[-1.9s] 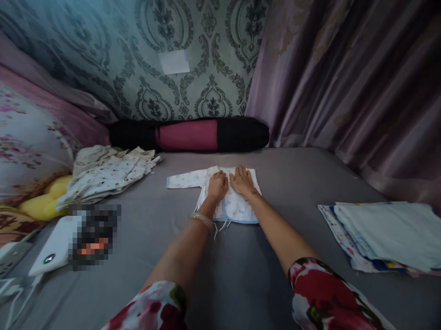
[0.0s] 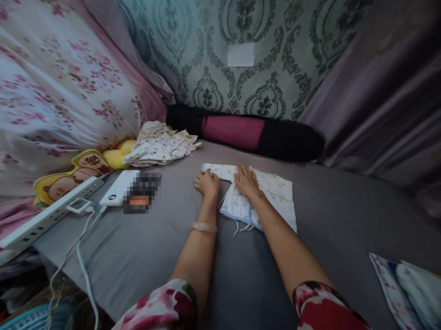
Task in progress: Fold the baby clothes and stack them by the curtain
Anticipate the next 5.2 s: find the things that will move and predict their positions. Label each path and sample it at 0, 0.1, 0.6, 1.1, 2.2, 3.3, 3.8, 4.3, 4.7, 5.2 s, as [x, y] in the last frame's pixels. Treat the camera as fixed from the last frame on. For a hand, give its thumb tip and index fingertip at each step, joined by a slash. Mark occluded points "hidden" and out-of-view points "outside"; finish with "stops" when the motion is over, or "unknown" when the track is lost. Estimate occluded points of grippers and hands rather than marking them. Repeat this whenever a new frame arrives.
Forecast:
left hand: [213, 175]/[211, 171] [214, 174]/[214, 170] [216, 163]/[215, 158] [245, 171]/[248, 165] [238, 185]/[246, 173] [234, 176]/[234, 172] [237, 176]/[239, 169] [241, 186]/[248, 182] [240, 183]/[245, 177] [241, 186]/[245, 179]
right hand: [237, 175]/[239, 168] [235, 176]/[237, 169] [233, 176]/[237, 169] [238, 172]/[236, 168] [266, 179]/[262, 180] [235, 176]/[235, 169] [241, 173]/[243, 165] [248, 180]/[251, 174] [261, 182]/[263, 175] [265, 191]/[268, 180]

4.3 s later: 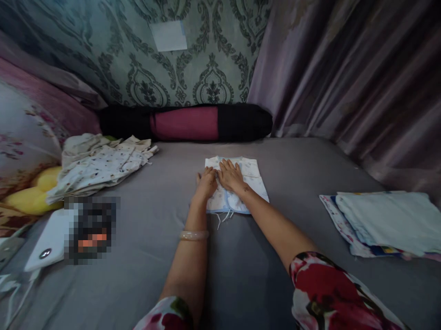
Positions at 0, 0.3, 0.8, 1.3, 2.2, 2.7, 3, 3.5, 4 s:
white baby shirt with blue trim: [235, 185] [235, 185] [235, 185] [235, 185] [233, 184] [233, 183] [233, 184] [234, 195] [236, 199]
right hand: [218, 170]/[219, 163] [230, 168]/[231, 160] [235, 175]/[235, 164] [225, 210]/[234, 195] [268, 205]/[265, 199] [268, 207]/[258, 199] [265, 204]/[253, 195] [275, 220]/[254, 214] [277, 218]/[257, 203]

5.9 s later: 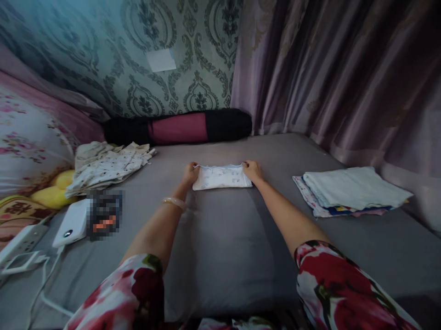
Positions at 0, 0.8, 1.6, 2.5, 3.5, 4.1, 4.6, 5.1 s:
left hand: [198, 166]/[199, 166] [179, 172]/[180, 172] [217, 176]/[220, 173] [212, 174]/[208, 168] [213, 175]/[208, 167] [217, 174]/[213, 169] [220, 177]/[218, 171] [202, 179]/[202, 176]
right hand: [244, 164]/[243, 163] [233, 169]/[230, 168] [219, 179]/[217, 170] [225, 175]/[226, 167] [231, 174]/[233, 165] [224, 175]/[227, 167] [223, 177]/[223, 170] [217, 178]/[217, 170]

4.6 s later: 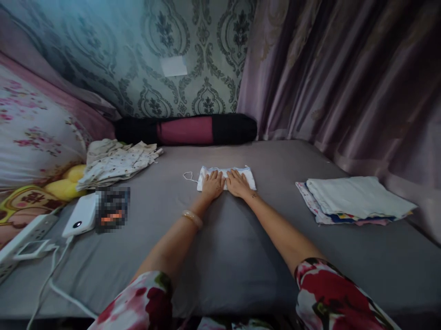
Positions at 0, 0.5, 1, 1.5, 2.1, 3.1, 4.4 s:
left hand: [224, 179]/[222, 173] [206, 180]/[206, 177] [200, 180]/[199, 179] [199, 180]/[199, 183] [189, 175]/[195, 179] [206, 184]/[210, 177] [209, 184]/[210, 178]
right hand: [227, 179]/[227, 172] [221, 179]/[221, 172] [213, 179]/[215, 172] [202, 179]/[202, 171] [196, 179]/[198, 171] [208, 180]/[208, 173] [226, 176]/[230, 170]

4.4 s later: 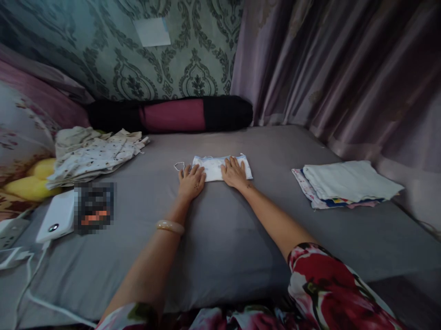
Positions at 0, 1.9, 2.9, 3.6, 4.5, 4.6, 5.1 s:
white baby shirt with blue trim: [221, 169] [221, 169] [218, 159] [218, 181] stops
left hand: [204, 175]/[205, 168] [200, 163]/[201, 162] [189, 154]/[196, 151] [187, 198]/[199, 191] [213, 176]/[212, 168] [213, 176]/[212, 168] [209, 175]/[204, 167]
right hand: [222, 165]/[226, 159] [234, 160]/[234, 158] [247, 156]/[239, 154] [252, 190]/[241, 191] [215, 178]/[214, 168] [215, 177]/[214, 168] [224, 175]/[227, 166]

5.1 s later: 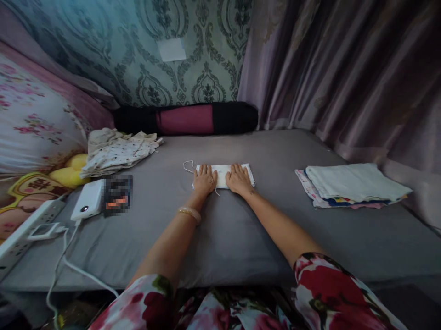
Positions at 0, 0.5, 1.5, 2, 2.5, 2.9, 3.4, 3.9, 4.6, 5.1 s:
left hand: [215, 172]/[211, 166] [206, 175]/[203, 167] [213, 174]/[210, 168] [218, 174]/[215, 168] [220, 174]/[220, 167] [216, 175]/[216, 170] [202, 178]/[202, 172] [198, 179]/[196, 173] [192, 176]/[192, 171] [191, 176]/[191, 170]
right hand: [229, 173]/[232, 166] [241, 175]/[243, 166] [234, 173]/[236, 166] [227, 174]/[229, 166] [223, 174]/[223, 166] [223, 174]/[223, 167] [215, 174]/[216, 166] [205, 175]/[209, 167] [199, 175]/[202, 166] [196, 174]/[198, 166]

